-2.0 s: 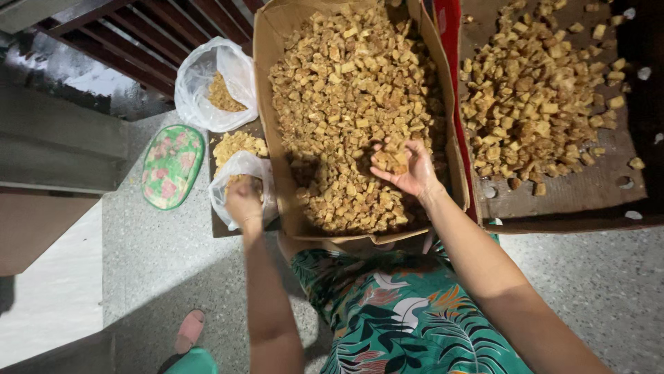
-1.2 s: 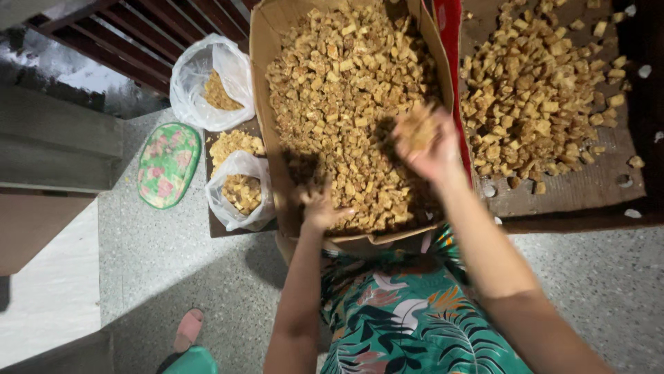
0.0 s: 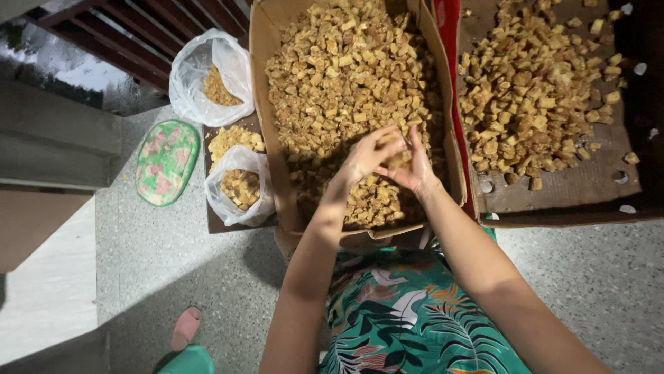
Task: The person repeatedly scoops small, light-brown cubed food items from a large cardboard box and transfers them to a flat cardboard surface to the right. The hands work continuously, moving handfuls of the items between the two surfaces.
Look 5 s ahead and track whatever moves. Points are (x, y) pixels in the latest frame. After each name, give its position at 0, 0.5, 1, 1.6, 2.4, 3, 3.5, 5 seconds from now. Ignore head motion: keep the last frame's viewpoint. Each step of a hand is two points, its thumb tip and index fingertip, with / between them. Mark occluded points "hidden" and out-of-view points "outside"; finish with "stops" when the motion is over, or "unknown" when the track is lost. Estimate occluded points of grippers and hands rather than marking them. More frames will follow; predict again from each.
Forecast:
handful of light-brown food cubes: (399, 157) (406, 148) (417, 144) (412, 144) (420, 142) (419, 144) (416, 143) (497, 80)
left hand: (394, 144)/(393, 129) (384, 109)/(392, 101) (401, 173)/(393, 135) (374, 146)/(373, 137) (405, 180)/(395, 147) (400, 177)/(387, 151) (395, 183)/(393, 167) (389, 226)/(361, 182)
right hand: (415, 124)/(384, 129) (419, 127)/(393, 119) (435, 124)/(415, 114) (426, 128)/(408, 116) (443, 126)/(421, 114) (443, 129)/(422, 115) (440, 125)/(420, 114) (547, 18)/(524, 63)

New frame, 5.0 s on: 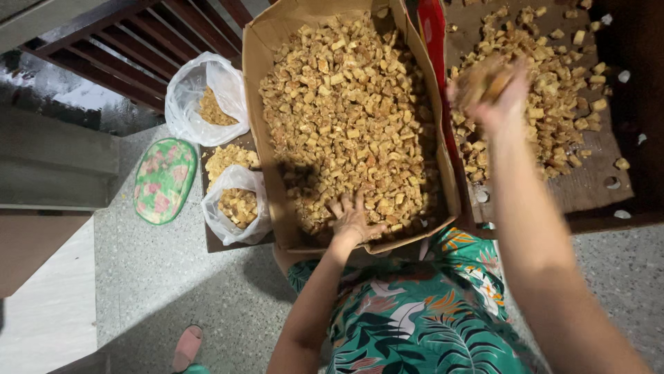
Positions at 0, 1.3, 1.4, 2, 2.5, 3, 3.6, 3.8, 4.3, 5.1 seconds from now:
handful of light-brown food cubes: hidden hidden hidden hidden hidden (393, 144) (395, 156) (395, 155) (388, 160) (391, 159)
left hand: (387, 230)/(359, 188) (357, 174)/(338, 144) (353, 204)/(335, 172) (376, 194)/(360, 175) (374, 172)/(347, 147) (361, 150)/(357, 132) (381, 148)/(382, 132) (385, 152)/(388, 131) (382, 159)/(381, 139) (385, 152)/(382, 134)
right hand: (528, 21)/(508, 65) (383, 160)/(382, 127) (405, 192)/(412, 184) (390, 180)/(378, 161) (370, 152)/(378, 128) (400, 131)/(389, 133) (408, 132)/(386, 136) (402, 136)/(385, 143) (390, 146)/(380, 145) (403, 140)/(385, 141)

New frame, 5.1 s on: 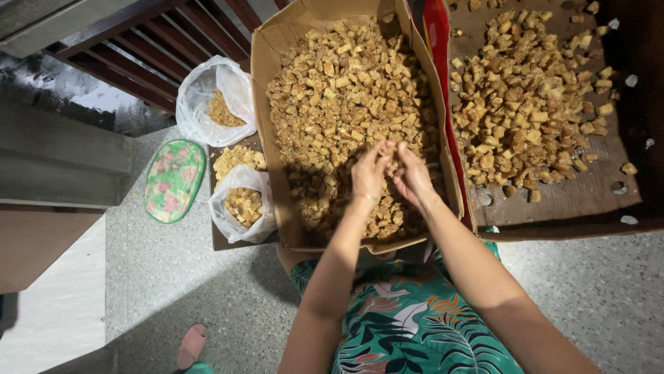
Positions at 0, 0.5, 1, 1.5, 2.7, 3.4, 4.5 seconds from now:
left hand: (386, 157)/(384, 139) (379, 151)/(378, 132) (382, 151)/(385, 140) (383, 151)/(388, 143) (384, 156)/(384, 148) (365, 150)/(380, 163) (391, 168)/(393, 160)
right hand: (404, 145)/(387, 146) (392, 152)/(389, 142) (389, 156)/(382, 157) (396, 154)/(386, 152) (397, 148)/(386, 164) (390, 157)/(381, 170) (425, 135)/(388, 134)

